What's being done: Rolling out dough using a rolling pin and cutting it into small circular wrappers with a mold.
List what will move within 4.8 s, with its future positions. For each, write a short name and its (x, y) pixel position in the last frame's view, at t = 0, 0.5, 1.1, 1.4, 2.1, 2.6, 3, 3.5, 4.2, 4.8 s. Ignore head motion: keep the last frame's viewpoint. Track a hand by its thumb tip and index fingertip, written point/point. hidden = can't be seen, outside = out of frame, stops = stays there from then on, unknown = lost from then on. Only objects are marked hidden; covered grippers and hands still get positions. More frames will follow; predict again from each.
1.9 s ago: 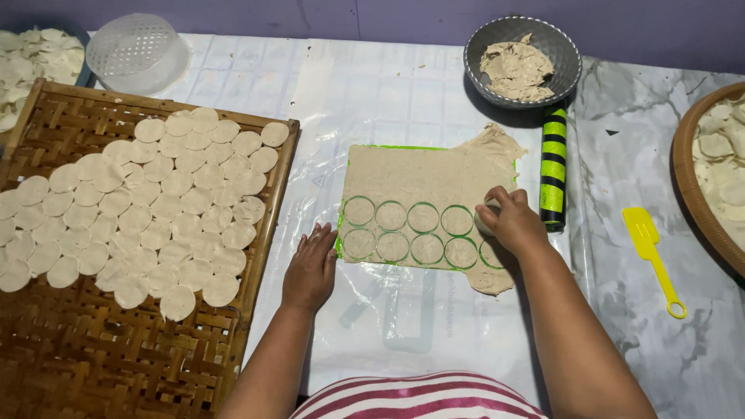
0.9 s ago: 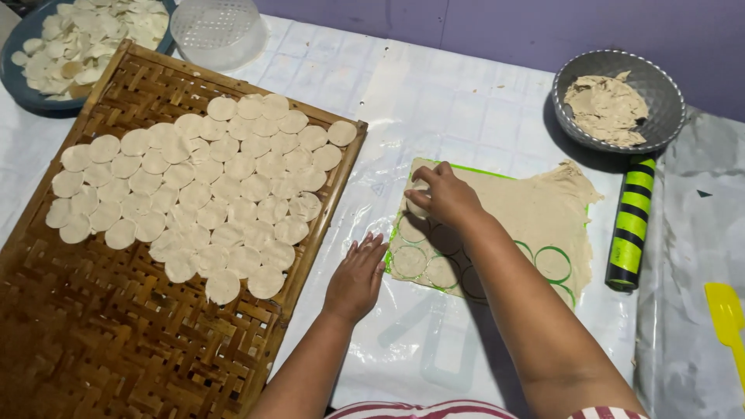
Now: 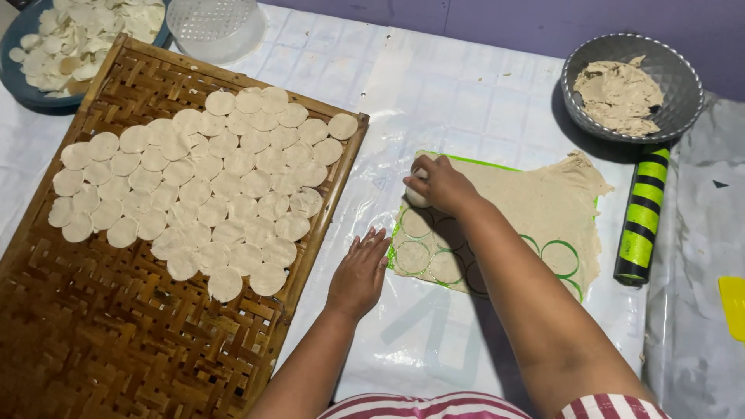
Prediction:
clear round cutter mold: (419, 191) (451, 200) (450, 201) (486, 198) (484, 209) (521, 208) (519, 219) (524, 220) (563, 225) (606, 199)
right hand: (409, 181)/(418, 171) (438, 195)/(448, 185) (436, 192)/(448, 183) (475, 188)/(486, 177) (471, 202)/(482, 193) (511, 196)/(522, 187) (508, 208)/(519, 202) (518, 204)/(528, 198) (551, 216)/(562, 210) (602, 181)/(614, 178)

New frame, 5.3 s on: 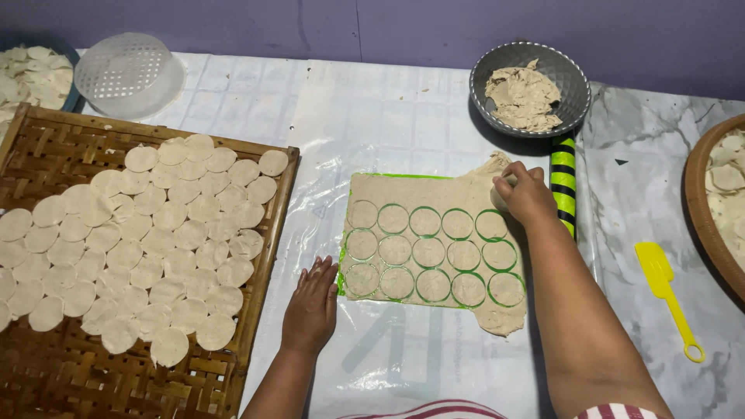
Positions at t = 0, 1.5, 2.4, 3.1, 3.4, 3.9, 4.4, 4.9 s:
clear round cutter mold: (504, 193) (470, 194) (437, 194) (433, 193) (406, 195) (405, 192) (386, 186) (373, 188)
right hand: (494, 182)/(505, 176) (461, 185)/(471, 178) (426, 186)/(436, 178) (419, 182)/(431, 173) (393, 188)/(403, 178) (394, 187)/(403, 177) (375, 179)/(385, 167) (363, 183)/(371, 172)

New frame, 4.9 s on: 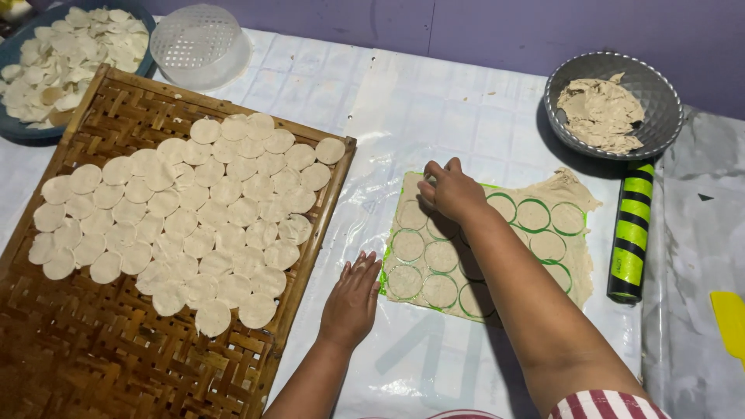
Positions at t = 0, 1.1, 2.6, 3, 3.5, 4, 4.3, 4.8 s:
clear round cutter mold: (430, 191) (459, 158) stops
torn flap of excess dough: hidden (570, 186) (521, 168) stops
right hand: (419, 184)/(428, 174) (499, 169)/(510, 167) (598, 241)/(610, 226) (577, 250)/(591, 245) (579, 252)/(586, 252) (578, 258)/(582, 255) (573, 256)/(584, 240) (606, 278)/(613, 283)

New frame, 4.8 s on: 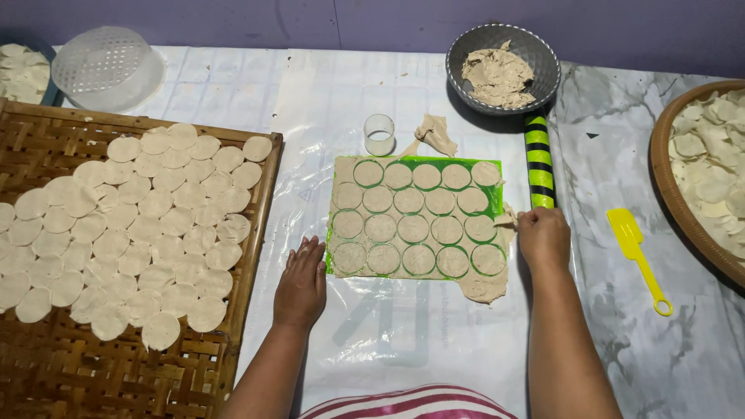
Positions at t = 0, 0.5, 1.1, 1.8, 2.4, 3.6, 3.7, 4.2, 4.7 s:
bunch of dough trimmings: (508, 218) (509, 233) (512, 253) (486, 290) (460, 298) (428, 282) (429, 283) (394, 274) (358, 274)
right hand: (520, 216)/(526, 219) (511, 235)/(514, 231) (515, 255)/(513, 249) (482, 297)/(495, 291) (449, 310)/(471, 286) (425, 282)/(446, 272) (423, 282)/(441, 273) (399, 278)/(406, 270) (362, 276)/(365, 268)

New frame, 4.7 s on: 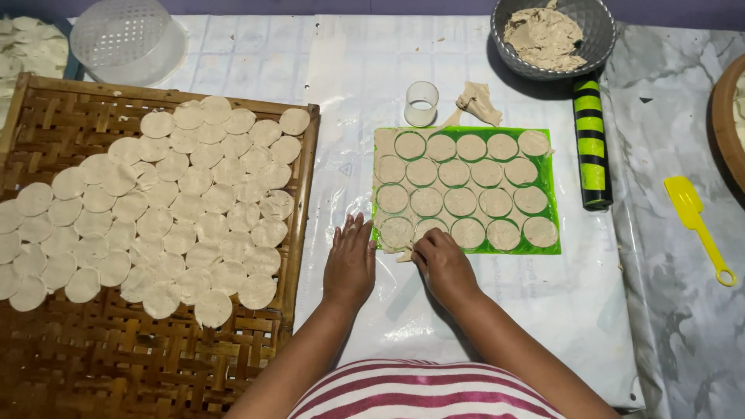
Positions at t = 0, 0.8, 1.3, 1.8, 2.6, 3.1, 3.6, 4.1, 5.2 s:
bunch of dough trimmings: (406, 253) (375, 205) (377, 151) (387, 134) (442, 116) (463, 113) (476, 105) stops
right hand: (412, 255)/(415, 247) (378, 200)/(384, 201) (378, 154)/(380, 155) (390, 132)/(392, 132) (449, 111)/(451, 113) (467, 108)/(474, 103) (531, 104)/(532, 92) (556, 164)/(564, 162) (684, 232)/(700, 220)

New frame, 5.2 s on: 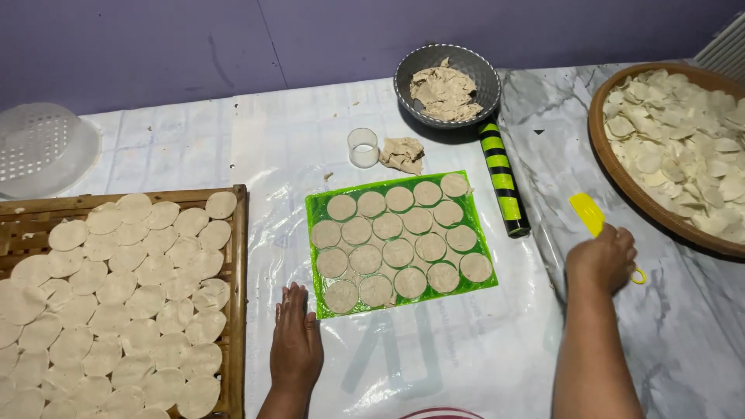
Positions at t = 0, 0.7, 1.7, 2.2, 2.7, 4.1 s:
yellow spatula: (601, 233) (524, 251) (496, 223) (493, 216) (414, 315) (348, 357)
round dough wrapper: (454, 185) (454, 185) (454, 185) (458, 186) (368, 287) outside
left hand: (311, 313)/(301, 288) (319, 322)/(314, 296) (357, 340)/(351, 313) (352, 338)/(347, 313) (309, 324)/(330, 308) outside
right hand: (594, 240)/(604, 227) (529, 261)/(513, 235) (494, 221)/(481, 213) (488, 221)/(475, 204) (435, 309)/(401, 290) (398, 345)/(362, 333)

